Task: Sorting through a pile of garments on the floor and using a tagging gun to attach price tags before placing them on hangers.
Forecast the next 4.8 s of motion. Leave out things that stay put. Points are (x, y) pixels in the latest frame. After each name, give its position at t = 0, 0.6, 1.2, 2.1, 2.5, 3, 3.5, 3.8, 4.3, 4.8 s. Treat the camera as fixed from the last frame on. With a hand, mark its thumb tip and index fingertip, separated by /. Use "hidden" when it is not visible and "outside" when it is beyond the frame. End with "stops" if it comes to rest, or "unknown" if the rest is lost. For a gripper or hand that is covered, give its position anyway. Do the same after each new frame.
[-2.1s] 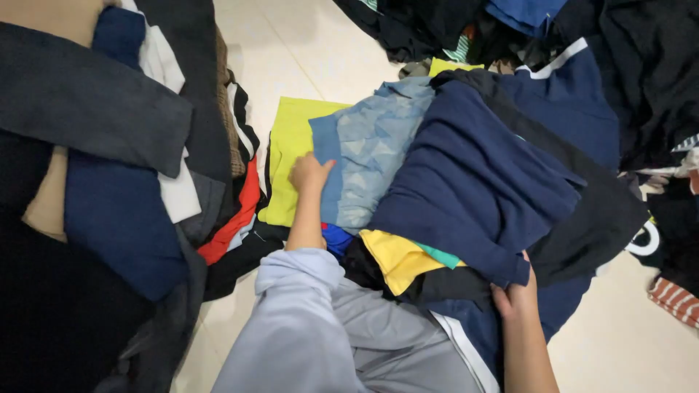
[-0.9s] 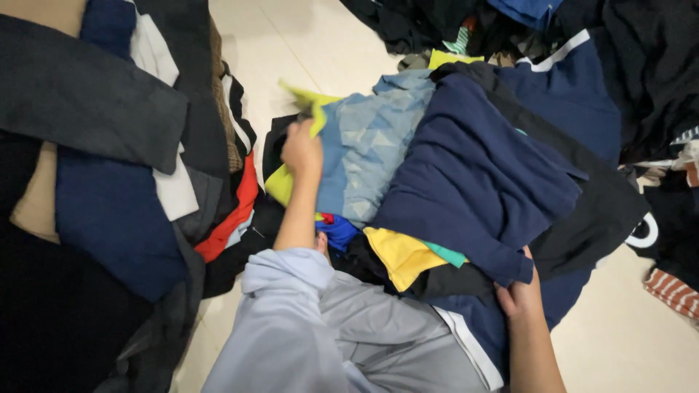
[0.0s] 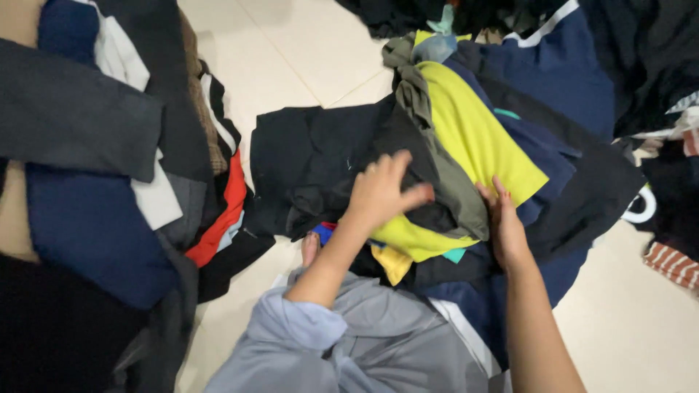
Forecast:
lime green shirt: (472, 136) (472, 136) (472, 136) (472, 136) (472, 136) (472, 136) (472, 136) (480, 129) (325, 109) (318, 161)
olive green shirt: (448, 169) (427, 171) (352, 131) (339, 123) (338, 104) (337, 114) stops
plain black garment: (399, 164) (322, 182) (322, 182) (322, 182) (322, 182) (322, 182) (322, 182) hidden hidden hidden
navy shirt with red hem: (334, 85) (334, 85) (334, 85) (334, 85) (334, 85) (334, 85) (334, 85) (334, 85) (334, 85) (422, 132)
left hand: (430, 192)/(406, 158) (390, 150)/(379, 162) (333, 137)/(313, 114) (295, 122)/(273, 101) (269, 44)/(274, 21) (325, 190)/(322, 173) (492, 204)/(476, 162) (452, 175)/(457, 168) (241, 71)/(232, 62) (410, 149)/(401, 128)
right hand: (509, 193)/(496, 176) (503, 193)/(489, 176) (510, 195)/(494, 181) (481, 207)/(487, 188) (480, 211)/(486, 190) (472, 214)/(478, 189) (502, 208)/(533, 184) (492, 210)/(522, 194) (502, 212)/(534, 202) (476, 222)/(504, 183)

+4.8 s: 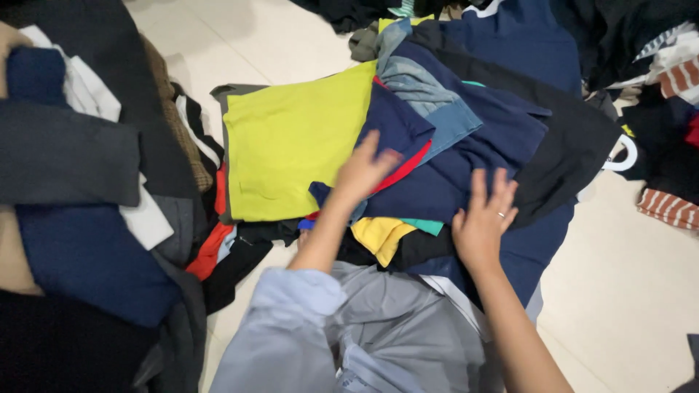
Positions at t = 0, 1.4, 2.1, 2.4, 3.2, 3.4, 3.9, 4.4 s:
plain navy shirt: (481, 158) (317, 126) (236, 140) (236, 140) (236, 140) (236, 140) (236, 140) hidden
teal shirt: (426, 226) (426, 226) (426, 226) (422, 120) (328, 75) (328, 75) (328, 75) hidden
yellow shirt: (380, 237) (380, 237) (380, 237) (417, 200) (311, 134) (322, 209) stops
black shirt with white lettering: (568, 142) (568, 142) (568, 142) (568, 142) (568, 142) (568, 142) (454, 123) (300, 136)
left hand: (386, 156)/(374, 137) (251, 132)/(260, 134) (364, 153)/(346, 133) (401, 184)/(411, 171) (331, 178)/(323, 153) (354, 187)/(343, 169) (440, 168)/(449, 163) (236, 145)/(245, 157)
right hand: (461, 215)/(478, 173) (487, 204)/(501, 186) (432, 221)/(442, 191) (431, 221)/(440, 192) (435, 221)/(444, 191) (447, 215)/(466, 184) (484, 212)/(516, 184) (483, 215)/(504, 184)

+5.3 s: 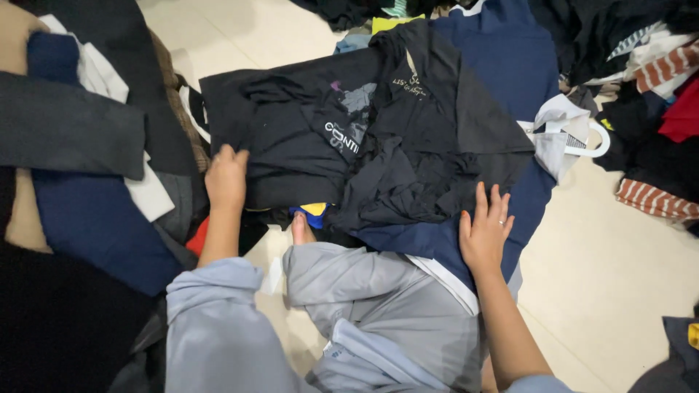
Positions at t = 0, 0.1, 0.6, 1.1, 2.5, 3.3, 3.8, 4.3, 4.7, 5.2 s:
black shirt with gold print: (410, 136) (410, 136) (410, 130) (278, 109) hidden hidden hidden hidden hidden hidden
dark gray shirt: (491, 126) (491, 126) (491, 126) (491, 126) (294, 126) (304, 104) (270, 180) stops
navy polo with white collar: (508, 60) (508, 60) (508, 60) (508, 60) (508, 60) (508, 60) (467, 113) (407, 119) (412, 114) (399, 124)
left hand: (244, 170)/(242, 164) (252, 187)/(243, 186) (408, 185)/(394, 159) (178, 144)/(174, 146) (178, 144)/(172, 138) (212, 58)/(207, 45) (394, 183)/(393, 171) (238, 147)/(215, 132) (364, 225)/(367, 180) (352, 218)/(383, 190)
right hand: (463, 215)/(476, 185) (457, 216)/(465, 189) (456, 221)/(474, 185) (456, 217)/(474, 183) (451, 219)/(473, 181) (457, 215)/(465, 187) (455, 215)/(463, 187) (454, 208)/(462, 183) (480, 205)/(523, 189) (485, 197)/(508, 173)

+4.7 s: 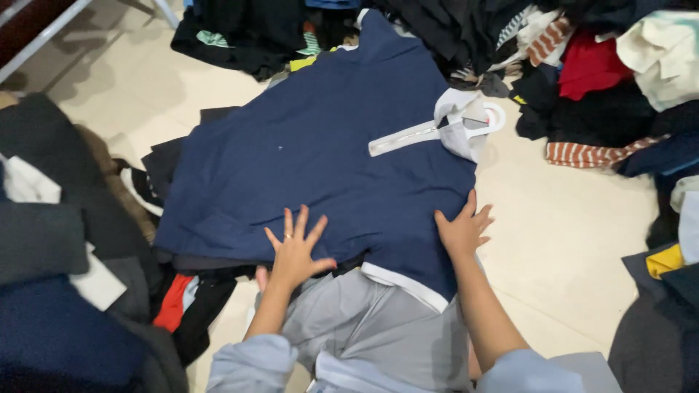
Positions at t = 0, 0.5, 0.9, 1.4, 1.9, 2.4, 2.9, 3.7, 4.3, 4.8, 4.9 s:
navy polo with white collar: (333, 164) (479, 226) stops
black SMIPLEST T-shirt: hidden hidden outside outside outside outside outside (555, 366) (506, 319) stops
white plastic hanger: hidden hidden hidden hidden outside outside outside (585, 279) (545, 260) stops
left hand: (334, 266)/(325, 222) (322, 261)/(343, 226) (318, 258)/(327, 218) outside/(558, 386) (482, 364)/(512, 359) outside/(626, 385) (610, 343)/(634, 344) (520, 377)/(565, 362) outside outside outside
right hand: (436, 215)/(469, 190) (438, 207)/(451, 179) (478, 253)/(498, 223) outside outside outside outside outside outside outside outside

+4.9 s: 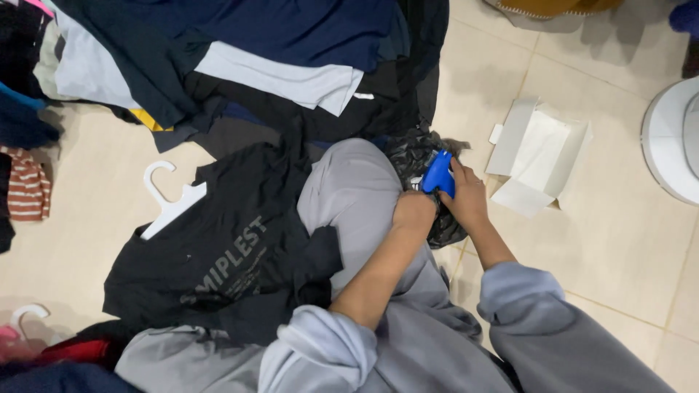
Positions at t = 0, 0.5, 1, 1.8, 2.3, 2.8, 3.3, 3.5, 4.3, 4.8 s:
blue tagging gun: (439, 175) (476, 177) (457, 184) (433, 136) (222, 274) (217, 272) (215, 270) (218, 264) (215, 262) (213, 268)
striped price tag: hidden hidden hidden (269, 234) (210, 299) (200, 289) (182, 271) (197, 261) (206, 267) (217, 268)
left hand: (421, 202)/(421, 206) (418, 193)/(422, 166) (413, 184)/(419, 171) (252, 209)/(243, 193) (181, 287)/(162, 273) (187, 289)/(171, 266) (172, 289)/(165, 291) (192, 283)/(183, 281) (214, 284)/(192, 263) (226, 283)/(205, 262)
right hand: (443, 194)/(452, 161) (473, 185)/(468, 171) (455, 193)/(452, 179) (427, 155)/(427, 125) (254, 240)/(238, 250) (251, 240)/(235, 250) (251, 237)/(232, 250) (252, 232)/(233, 245) (253, 232)/(232, 243) (246, 247)/(230, 242)

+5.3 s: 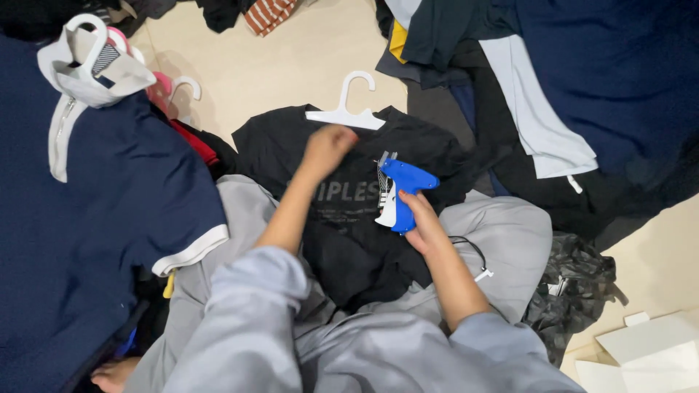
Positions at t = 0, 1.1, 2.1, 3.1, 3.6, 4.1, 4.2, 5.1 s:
black SMIPLEST T-shirt: (355, 196) (347, 224) (339, 235) stops
white plastic hanger: (344, 111) (350, 207) (347, 209) (351, 217) (350, 221) (350, 218) (348, 215) (336, 206)
blue tagging gun: (404, 189) (425, 185) (397, 195) (399, 191) (398, 197) (400, 197) (401, 196) (417, 188)
striped price tag: (383, 191) (401, 180) (374, 199) (373, 194) (371, 196) (371, 194) (367, 190) (343, 181)
left hand: (353, 142)/(352, 138) (342, 167)/(338, 151) (343, 171)/(350, 169) (366, 181)/(363, 174) (365, 187)/(352, 178) (361, 182)/(347, 173) (350, 173)/(337, 166) (316, 155)/(309, 149)
right hand: (402, 192)/(404, 182) (426, 181)/(417, 175) (396, 193)/(384, 190) (401, 192)/(389, 185) (395, 191)/(386, 203) (406, 184)/(385, 201) (408, 183)/(387, 197) (415, 184)/(402, 183)

